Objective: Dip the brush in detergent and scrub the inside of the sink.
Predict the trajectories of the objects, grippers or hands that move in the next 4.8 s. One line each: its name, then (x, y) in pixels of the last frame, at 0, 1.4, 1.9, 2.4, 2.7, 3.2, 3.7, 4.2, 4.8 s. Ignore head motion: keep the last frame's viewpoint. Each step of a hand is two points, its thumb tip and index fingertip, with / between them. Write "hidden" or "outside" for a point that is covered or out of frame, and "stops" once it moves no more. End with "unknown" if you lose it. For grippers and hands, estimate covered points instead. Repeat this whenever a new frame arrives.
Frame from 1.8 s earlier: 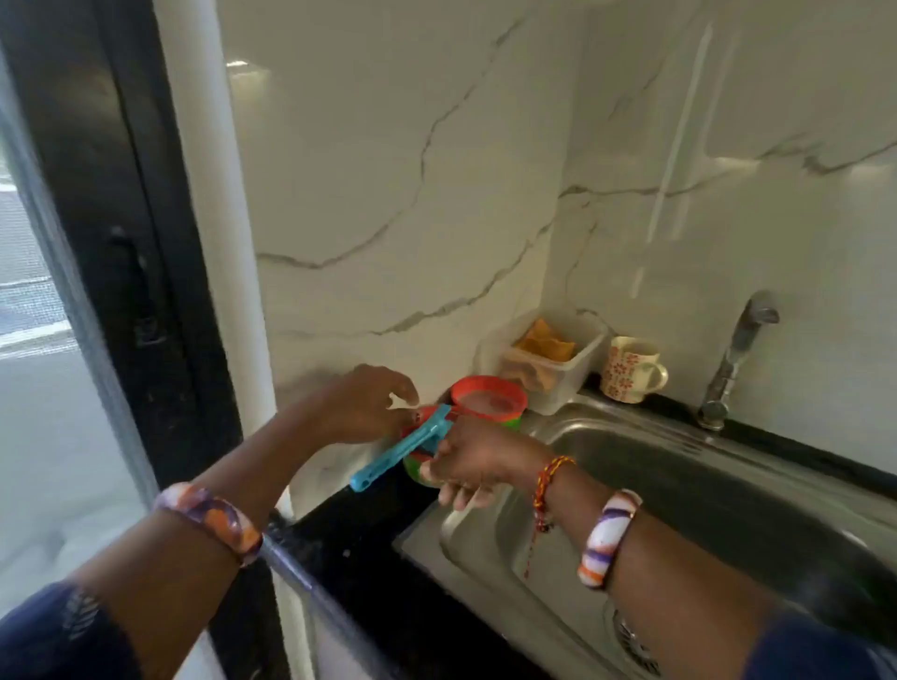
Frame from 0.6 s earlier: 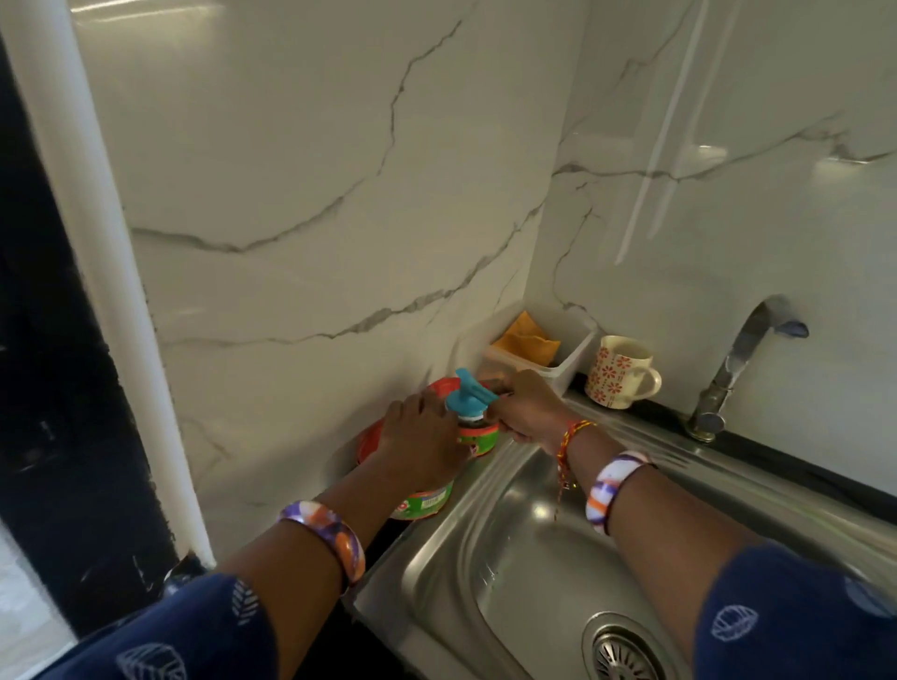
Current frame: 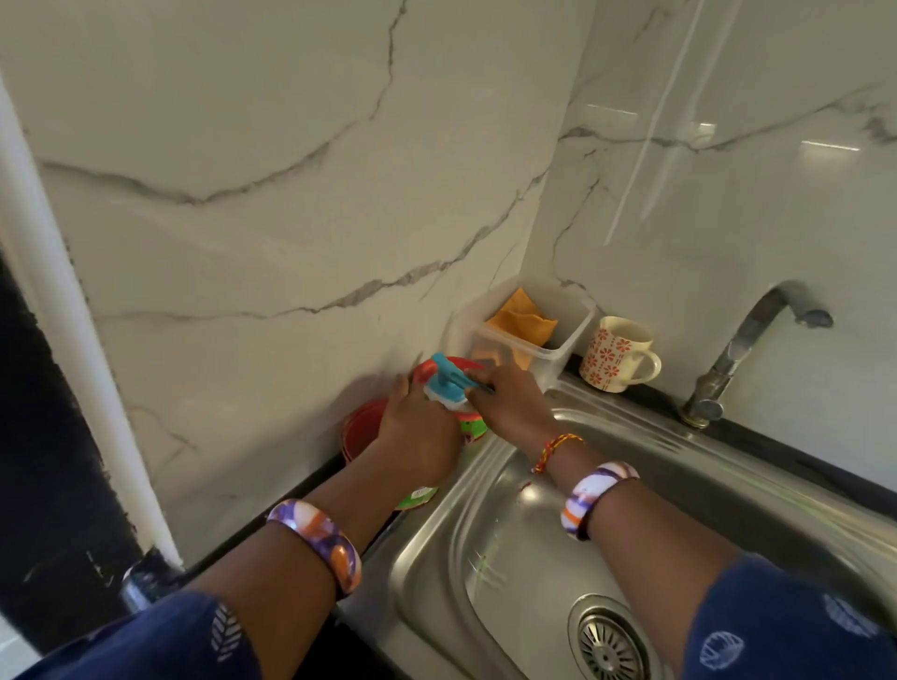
blue dish scrub brush: (454, 379) (595, 502) (575, 501) (500, 562) (545, 512) (582, 524) (587, 513) (710, 583) (704, 576)
left hand: (463, 426)/(457, 393) (494, 508)/(479, 462) (475, 504)/(473, 445) (472, 503)/(468, 449) (476, 507)/(467, 457) (497, 486)/(469, 464) (506, 493)/(473, 466) (512, 499)/(477, 472) (523, 497)/(492, 466)
right hand: (472, 388)/(457, 375) (612, 521)/(603, 513) (584, 517)/(572, 507) (530, 564)/(512, 545) (552, 535)/(537, 521) (596, 526)/(595, 526) (594, 518)/(590, 516) (720, 568)/(726, 569) (719, 575)/(725, 577)

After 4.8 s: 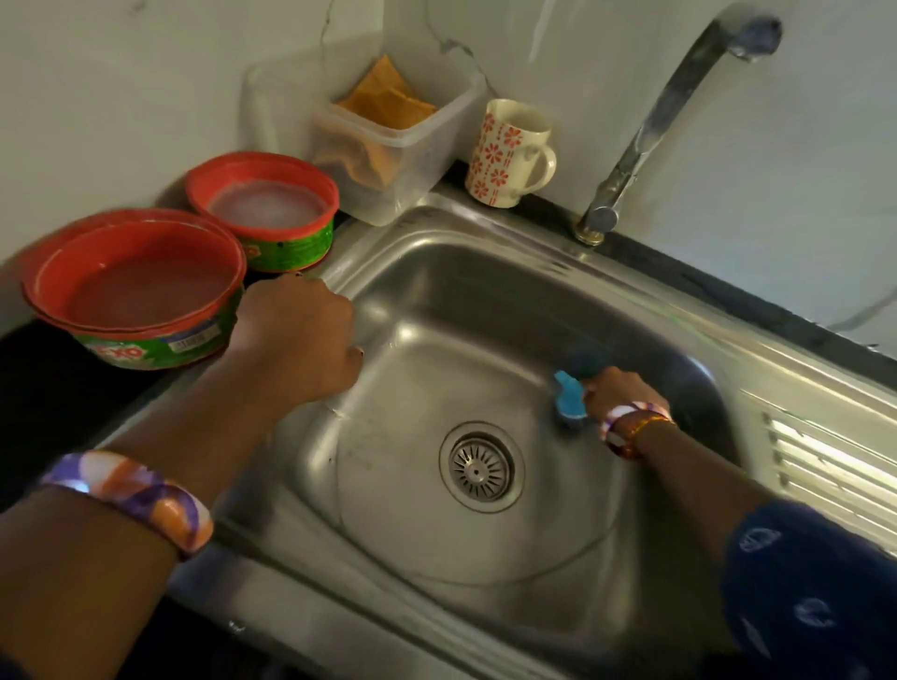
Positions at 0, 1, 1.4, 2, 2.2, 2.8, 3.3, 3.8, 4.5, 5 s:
blue dish scrub brush: (573, 394) (469, 339) (581, 400) (482, 355) (615, 419) (546, 393) (425, 329) (379, 375) (469, 414) (255, 189)
left hand: (364, 337)/(328, 302) (362, 332)/(326, 300) (359, 331)/(322, 302) (340, 325)/(322, 303) (344, 320)/(331, 302) (340, 329)/(326, 313) (322, 327)/(316, 311) (310, 336)/(314, 299) (324, 344)/(320, 305) (290, 279)/(269, 240)
right hand: (586, 392)/(593, 393) (476, 350)/(475, 342) (593, 406)/(602, 405) (494, 363)/(493, 356) (631, 429)/(633, 429) (564, 409)/(563, 400) (437, 344)/(438, 340) (395, 383)/(389, 362) (504, 421)/(466, 381) (260, 182)/(276, 180)

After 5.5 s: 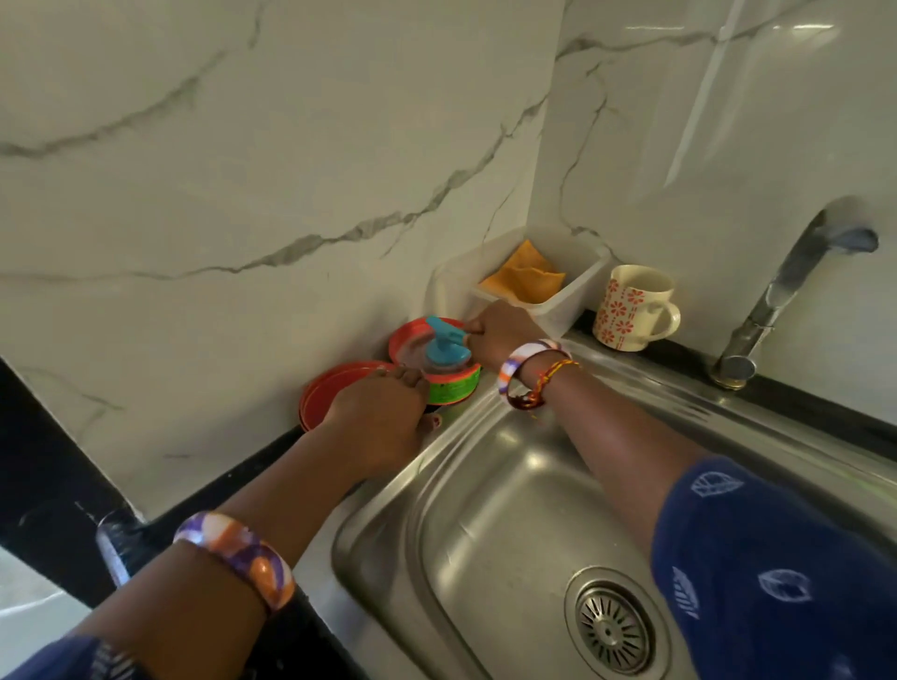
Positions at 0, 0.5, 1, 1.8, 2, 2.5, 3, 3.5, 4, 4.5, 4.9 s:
blue dish scrub brush: (450, 338) (539, 347) (470, 574) (510, 667) outside (515, 660) outside outside outside (760, 653) outside
left hand: (442, 403)/(430, 375) (440, 474)/(433, 446) (448, 468)/(441, 428) (437, 456)/(426, 444) (437, 457)/(427, 444) (453, 466)/(438, 439) (477, 494)/(467, 457) (477, 496)/(469, 459) (477, 496)/(467, 459) (479, 501)/(468, 466) (487, 500)/(473, 464)
right hand: (464, 333)/(464, 335) (571, 347)/(567, 356) (488, 566)/(490, 564) (552, 678)/(539, 650) outside (549, 665)/(533, 633) outside outside/(804, 660) (801, 673)/(808, 655) (795, 641)/(784, 629) outside

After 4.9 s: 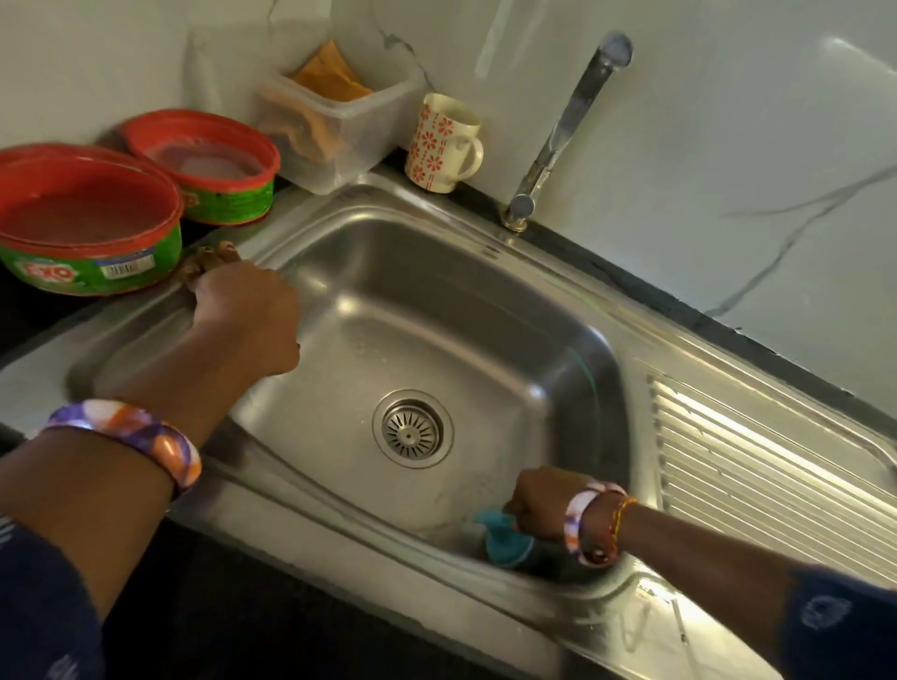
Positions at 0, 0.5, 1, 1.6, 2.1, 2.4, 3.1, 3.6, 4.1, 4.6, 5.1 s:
blue dish scrub brush: (503, 530) (504, 490) (456, 484) (393, 514) (522, 441) (518, 452) (494, 463) (446, 481) (398, 414) (489, 402) (340, 353)
left hand: (288, 327)/(271, 295) (293, 336)/(253, 288) (292, 337)/(253, 288) (292, 331)/(250, 285) (289, 334)/(243, 286) (294, 332)/(245, 286) (300, 323)/(256, 280) (292, 319)/(261, 283) (279, 322)/(248, 282) (257, 316)/(246, 269) (232, 306)/(233, 280)
right hand: (510, 522)/(515, 507) (517, 484)/(510, 473) (480, 476)/(472, 458) (412, 502)/(400, 487) (528, 445)/(524, 430) (523, 434)/(526, 422) (506, 431)/(499, 425) (460, 477)/(442, 458) (419, 417)/(412, 409) (495, 419)/(494, 397) (367, 360)/(367, 353)

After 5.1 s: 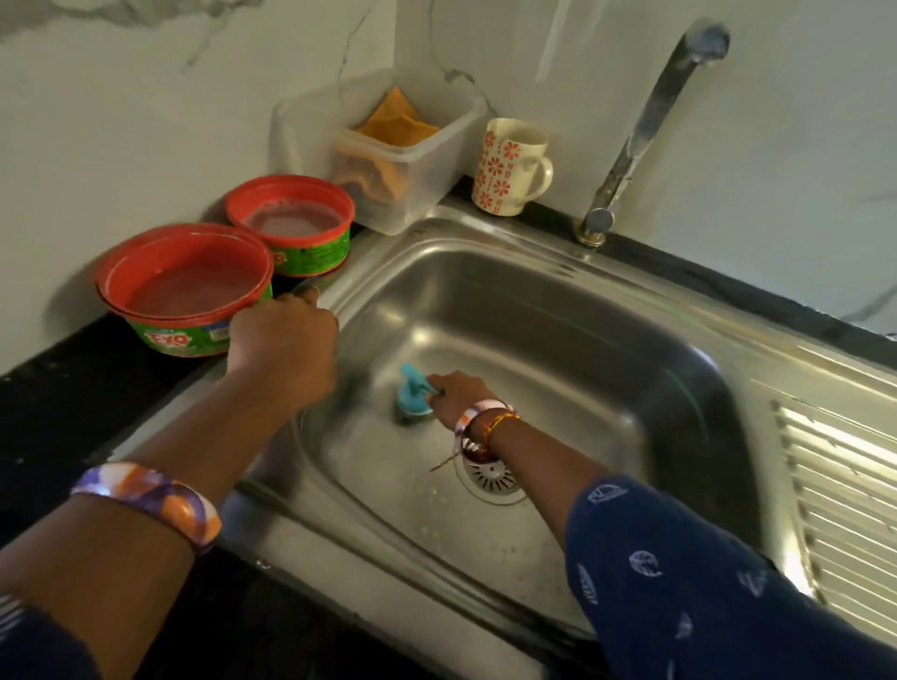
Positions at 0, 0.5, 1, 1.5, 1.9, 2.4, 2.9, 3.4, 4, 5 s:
blue dish scrub brush: (418, 387) (508, 348) (599, 397) (534, 363) (459, 333) (607, 407) (577, 385) (425, 321) (431, 332) (433, 332)
left hand: (318, 352)/(319, 326) (322, 348)/(325, 319) (330, 342)/(336, 309) (326, 345)/(328, 316) (334, 342)/(340, 309) (333, 337)/(339, 308) (334, 337)/(339, 308) (330, 340)/(332, 315) stops
right hand: (445, 393)/(444, 385) (505, 359)/(518, 362) (595, 398)/(612, 403) (529, 370)/(543, 370) (460, 334)/(473, 336) (595, 395)/(611, 398) (578, 388)/(592, 393) (441, 334)/(451, 337) (439, 340)/(445, 341) (443, 338)/(445, 330)

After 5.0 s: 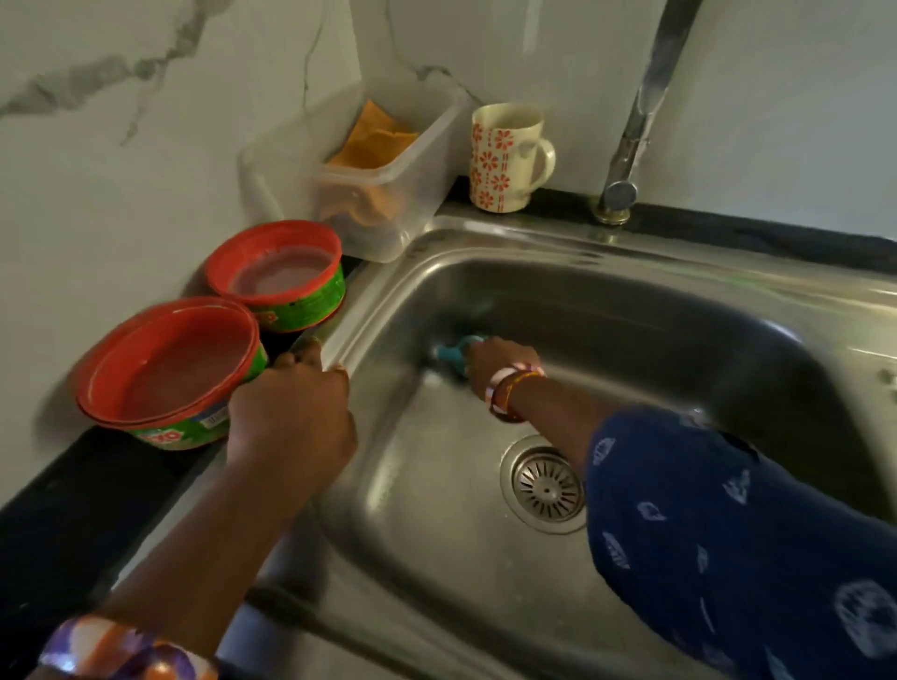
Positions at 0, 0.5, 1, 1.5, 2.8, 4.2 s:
blue dish scrub brush: (455, 353) (709, 551) (383, 479) (456, 403) (256, 241) (665, 366)
left hand: (343, 393)/(338, 366) (331, 404)/(328, 382) (340, 394)/(340, 365) (350, 402)/(356, 357) (298, 334)/(267, 290) (370, 328)/(389, 278)
right hand: (467, 359)/(468, 349) (694, 527)/(714, 516) (397, 465)/(406, 455) (473, 407)/(478, 400) (278, 241)/(272, 232) (664, 393)/(643, 366)

